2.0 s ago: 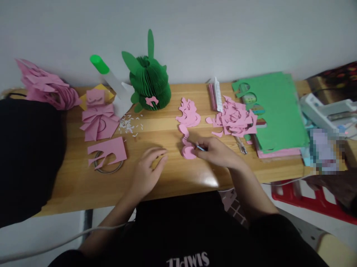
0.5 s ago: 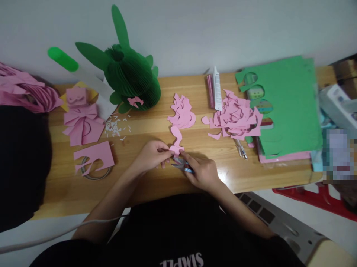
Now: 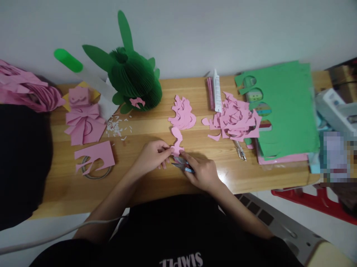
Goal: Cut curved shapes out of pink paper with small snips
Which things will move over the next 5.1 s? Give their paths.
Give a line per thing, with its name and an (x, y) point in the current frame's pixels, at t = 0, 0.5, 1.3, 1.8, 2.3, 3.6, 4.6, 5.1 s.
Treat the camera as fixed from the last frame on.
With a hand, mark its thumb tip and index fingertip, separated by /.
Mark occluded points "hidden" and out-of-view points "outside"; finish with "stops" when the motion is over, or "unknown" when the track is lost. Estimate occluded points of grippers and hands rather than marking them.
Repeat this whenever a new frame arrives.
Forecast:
blue-handled snips: (184, 166) (186, 163) (187, 162) (187, 161) (190, 157) (206, 155) (206, 155) hidden
pink paper sheet with cut-out holes: (95, 157) (95, 157) (95, 157) (95, 157) (95, 157) (100, 157) (56, 157) (137, 147)
thin roll of white tape: (96, 165) (96, 165) (96, 165) (96, 165) (96, 165) hidden (102, 166) (149, 150)
left hand: (173, 150)/(172, 155) (170, 155)/(175, 155) (168, 151)/(172, 145) (170, 152)/(172, 149) (170, 158)/(180, 154) (101, 167)/(103, 163) (44, 163)/(48, 159) (124, 141)/(123, 134)
right hand: (185, 167)/(179, 152) (185, 165)/(179, 151) (186, 164)/(180, 151) (186, 165)/(180, 150) (188, 161)/(179, 153) (171, 159)/(169, 152) (114, 160)/(121, 157) (160, 147)/(163, 140)

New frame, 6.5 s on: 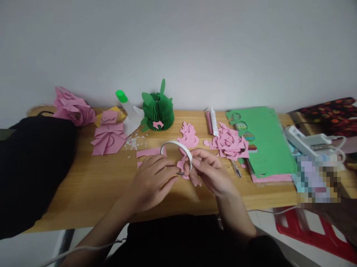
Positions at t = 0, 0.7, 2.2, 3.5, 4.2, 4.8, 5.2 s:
thin roll of white tape: (176, 158) (178, 161) (180, 168) (182, 184) (185, 185) (185, 187) (152, 171)
left hand: (173, 174)/(181, 174) (178, 175)/(186, 164) (180, 176)/(182, 168) (188, 180)/(182, 165) (193, 183)/(188, 168) (192, 184)/(188, 170) (153, 178)/(151, 164)
right hand: (191, 160)/(187, 161) (180, 171)/(180, 165) (181, 170)/(186, 157) (210, 170)/(203, 173) (200, 171)/(208, 184) (199, 171)/(209, 183) (206, 165)/(208, 164)

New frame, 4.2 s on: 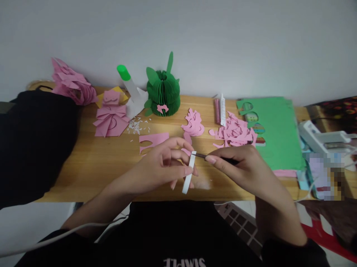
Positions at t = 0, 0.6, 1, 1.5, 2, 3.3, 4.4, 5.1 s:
blue-handled snips: (211, 157) (211, 157) (217, 152) (215, 158) (221, 162) stops
small curved pink paper piece: hidden hidden (186, 153) (186, 153) (186, 153) (172, 149) (169, 146) (169, 146)
thin roll of white tape: (189, 172) (189, 173) (155, 156) (102, 152) (106, 153) stops
small piece of white tape: hidden hidden hidden hidden (190, 161) (189, 154) hidden (190, 152)
left hand: (198, 171)/(193, 155) (197, 171)/(192, 157) (155, 163)/(154, 148) (137, 160)/(138, 151) (186, 166)/(190, 161) (169, 150)/(170, 144) (185, 158)/(187, 155) (185, 158)/(189, 154)
right hand: (205, 159)/(212, 172) (205, 159)/(213, 172) (210, 154)/(212, 153) (213, 157)/(214, 153) (191, 162)/(190, 161) (191, 155)/(189, 156) stops

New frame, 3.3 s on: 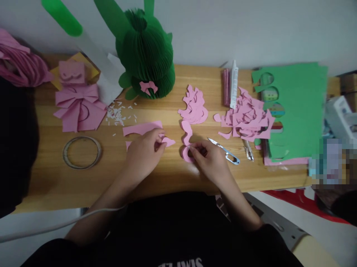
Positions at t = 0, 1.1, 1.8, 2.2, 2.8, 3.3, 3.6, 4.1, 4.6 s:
stack of S-shaped pink paper cutouts: (187, 142) (187, 142) (187, 142) (188, 142) (191, 147) (196, 163) (199, 168) (202, 174) (203, 179)
small piece of white tape: (189, 147) hidden (189, 145) (189, 144) (193, 152) (198, 170) (203, 180) (206, 187) hidden
left hand: (164, 143)/(165, 135) (184, 153)/(187, 149) (184, 153)/(189, 147) (183, 152)/(189, 146) (183, 145)/(185, 149) (197, 158)/(192, 172) (204, 162)/(187, 190) (208, 164)/(192, 195) (209, 168)/(194, 199)
right hand: (191, 148)/(189, 149) (190, 146)/(189, 148) (193, 147)/(191, 149) (194, 147)/(191, 143) (197, 156)/(191, 151) (212, 180)/(203, 172) (215, 185)/(202, 179) (218, 190)/(210, 192) (227, 198)/(213, 193)

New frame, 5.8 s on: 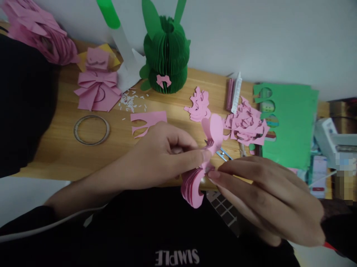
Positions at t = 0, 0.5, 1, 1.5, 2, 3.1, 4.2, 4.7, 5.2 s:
stack of S-shaped pink paper cutouts: (204, 162) (203, 161) (202, 160) (202, 158) (195, 145) (190, 151) (189, 145) stops
left hand: (209, 154)/(191, 176) (209, 153)/(190, 175) (207, 155)/(186, 174) (204, 150)/(188, 168) (200, 145)/(187, 154) (191, 142)/(193, 145) (153, 133)/(157, 129) (169, 132)/(170, 130) (169, 132)/(169, 131)
right hand: (219, 177)/(210, 179) (217, 176)/(207, 177) (212, 171)/(204, 173) (213, 168)/(205, 167) (214, 163)/(211, 165) (162, 112)/(158, 114) (187, 124)/(183, 126) (207, 137)/(201, 136) (193, 138)/(189, 137)

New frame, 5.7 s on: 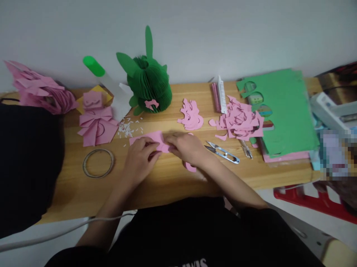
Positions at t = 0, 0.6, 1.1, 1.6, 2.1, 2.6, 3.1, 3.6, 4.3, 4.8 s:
small curved pink paper piece: (163, 148) (165, 149) (166, 151) (169, 153) (189, 154) stops
left hand: (158, 151)/(160, 148) (163, 150)/(164, 150) (165, 152)/(165, 149) (171, 154)/(169, 154) (186, 155)/(185, 154) (187, 156)/(185, 154) (186, 156)/(184, 155) (186, 156)/(184, 154) (183, 160)/(186, 157) (182, 162)/(187, 159)
right hand: (170, 148)/(163, 143) (170, 148)/(169, 146) (170, 149)/(168, 148) (176, 154)/(168, 148) (203, 153)/(200, 150) (204, 163)/(198, 157) (204, 165)/(196, 158) (199, 167)/(192, 157) stops

